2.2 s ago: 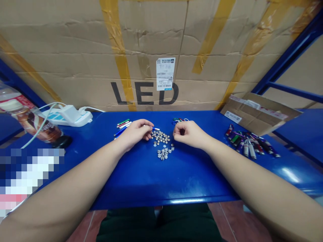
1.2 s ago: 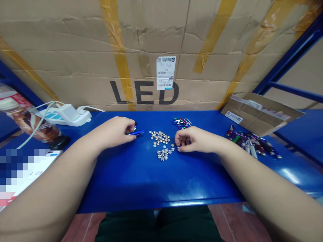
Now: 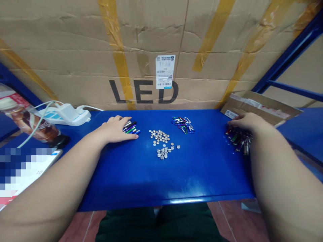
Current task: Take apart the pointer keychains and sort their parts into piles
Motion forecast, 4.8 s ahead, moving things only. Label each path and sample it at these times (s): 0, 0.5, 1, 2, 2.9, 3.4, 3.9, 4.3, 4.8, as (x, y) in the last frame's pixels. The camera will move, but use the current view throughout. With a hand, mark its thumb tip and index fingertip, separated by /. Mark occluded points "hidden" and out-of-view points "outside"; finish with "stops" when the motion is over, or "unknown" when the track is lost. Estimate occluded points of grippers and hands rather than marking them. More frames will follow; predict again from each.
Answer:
red pointer body: hidden hidden (193, 121) (157, 133) (157, 135) (151, 133) (151, 133) (158, 132) (161, 130)
red carabiner clip: hidden hidden (202, 114) (168, 125) (164, 121) (166, 124) (190, 122) hidden hidden
left hand: (139, 135)/(131, 116) (141, 135)/(132, 118) (154, 135)/(150, 115) (164, 136)/(166, 132) (168, 135)/(162, 129) (161, 126)/(159, 122) (156, 121)/(153, 118) (165, 135)/(161, 132) (162, 131)/(165, 132)
right hand: (228, 124)/(232, 125) (216, 124)/(217, 123) (197, 111)/(204, 110) (169, 127)/(167, 124) (165, 125)/(166, 122) (166, 126)/(168, 122) (187, 122)/(190, 120) (168, 125)/(171, 133) (164, 132)/(168, 135)

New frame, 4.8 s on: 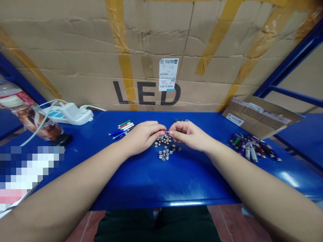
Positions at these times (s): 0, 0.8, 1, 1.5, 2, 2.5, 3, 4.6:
red pointer body: (163, 131) (158, 138) (157, 139) (159, 130) (156, 131) (156, 133) (148, 129) hidden
left hand: (164, 132)/(167, 133) (165, 139)/(159, 145) (165, 137)/(157, 145) (160, 128)/(157, 134) (159, 132)/(157, 130) (157, 126)/(153, 135) (157, 131)/(155, 131) (147, 138)/(143, 137)
right hand: (166, 133)/(170, 137) (166, 139)/(168, 144) (165, 140)/(166, 145) (167, 132)/(167, 135) (166, 134)/(166, 137) (165, 134)/(167, 138) (171, 136)/(173, 139) (184, 147)/(184, 147)

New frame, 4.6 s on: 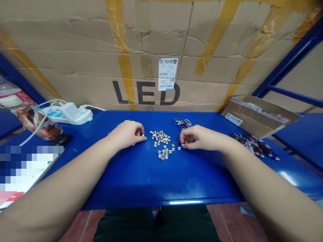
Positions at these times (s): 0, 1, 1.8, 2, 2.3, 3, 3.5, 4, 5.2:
purple pointer body: hidden hidden (204, 121) (177, 130) (166, 134) (162, 132) (164, 134) (165, 150) (143, 137)
purple carabiner clip: hidden hidden (208, 121) (188, 123) (170, 130) (169, 129) (168, 129) (165, 131) (198, 128)
left hand: (147, 138)/(143, 137) (140, 132)/(130, 117) (152, 127)/(149, 112) (164, 135)/(164, 117) (170, 136)/(171, 135) (169, 130)/(166, 132) (173, 137)/(165, 135) (174, 143)/(163, 137) (152, 127)/(152, 123)
right hand: (183, 147)/(183, 146) (221, 127)/(227, 130) (204, 117)/(202, 114) (187, 120)/(183, 116) (170, 127)/(169, 126) (172, 132)/(166, 128) (171, 130)/(168, 130) (166, 132)/(166, 131) (196, 123)/(196, 124)

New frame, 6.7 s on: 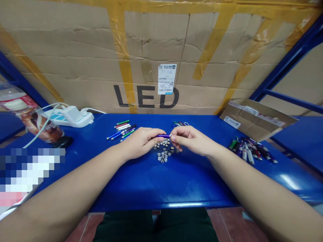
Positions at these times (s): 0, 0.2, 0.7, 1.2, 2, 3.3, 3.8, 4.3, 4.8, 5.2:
purple pointer body: (163, 136) (162, 137) (165, 139) (158, 136) (158, 135) (137, 137) (133, 136) (133, 136) hidden hidden
left hand: (164, 139)/(168, 138) (164, 139)/(167, 140) (165, 138)/(162, 146) (164, 137)/(160, 139) (161, 133)/(156, 140) (140, 140)/(134, 137) (138, 139)/(130, 121) (138, 140)/(129, 119) (139, 137)/(134, 117) (141, 136)/(137, 119)
right hand: (169, 139)/(173, 143) (168, 141)/(173, 145) (168, 141)/(172, 146) (167, 140)/(168, 144) (168, 138)/(170, 141) (177, 142)/(174, 143) (172, 144)/(168, 144) (227, 123)/(227, 124) (233, 134)/(233, 133) (225, 135)/(224, 132)

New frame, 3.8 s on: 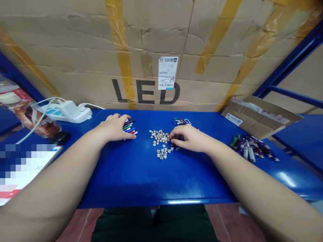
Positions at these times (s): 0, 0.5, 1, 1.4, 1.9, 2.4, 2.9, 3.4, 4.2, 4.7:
green pointer body: hidden hidden (233, 141) (233, 141) (228, 125) (164, 136) (155, 133) (156, 134) (160, 149) hidden
green carabiner clip: hidden hidden hidden hidden (233, 124) (173, 129) (169, 130) (169, 130) (165, 130) (183, 129)
left hand: (137, 136)/(130, 117) (137, 136)/(128, 115) (138, 134)/(133, 113) (140, 132)/(137, 115) (139, 126)/(135, 110) (178, 143)/(181, 135) (166, 131)/(166, 134) (165, 134)/(165, 138) (174, 147)/(164, 138) (148, 129)/(148, 127)
right hand: (172, 141)/(168, 141) (229, 120)/(228, 121) (235, 131)/(235, 131) (227, 133)/(225, 130) (222, 118)/(222, 115) (176, 122)/(181, 119) (171, 132)/(168, 133) (170, 134)/(167, 130) (168, 133)/(171, 136) (179, 125)/(182, 124)

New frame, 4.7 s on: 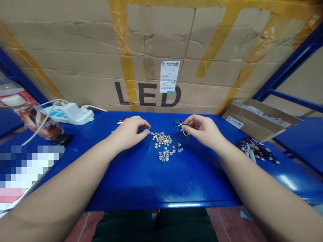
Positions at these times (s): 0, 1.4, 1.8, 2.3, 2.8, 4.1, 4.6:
green pointer body: hidden (134, 139) (156, 138) (165, 135) (165, 140) (159, 134) (155, 133)
left hand: (150, 131)/(150, 130) (132, 142)/(130, 140) (161, 140)/(160, 141) (165, 136)/(167, 134) (166, 137)/(159, 146) (161, 137)/(161, 136) (159, 134)/(158, 135)
right hand: (181, 128)/(184, 126) (202, 127)/(204, 126) (173, 138)/(172, 135) (168, 137)/(170, 141) (167, 143)/(168, 146) (168, 138)/(168, 140) (171, 136)/(173, 139)

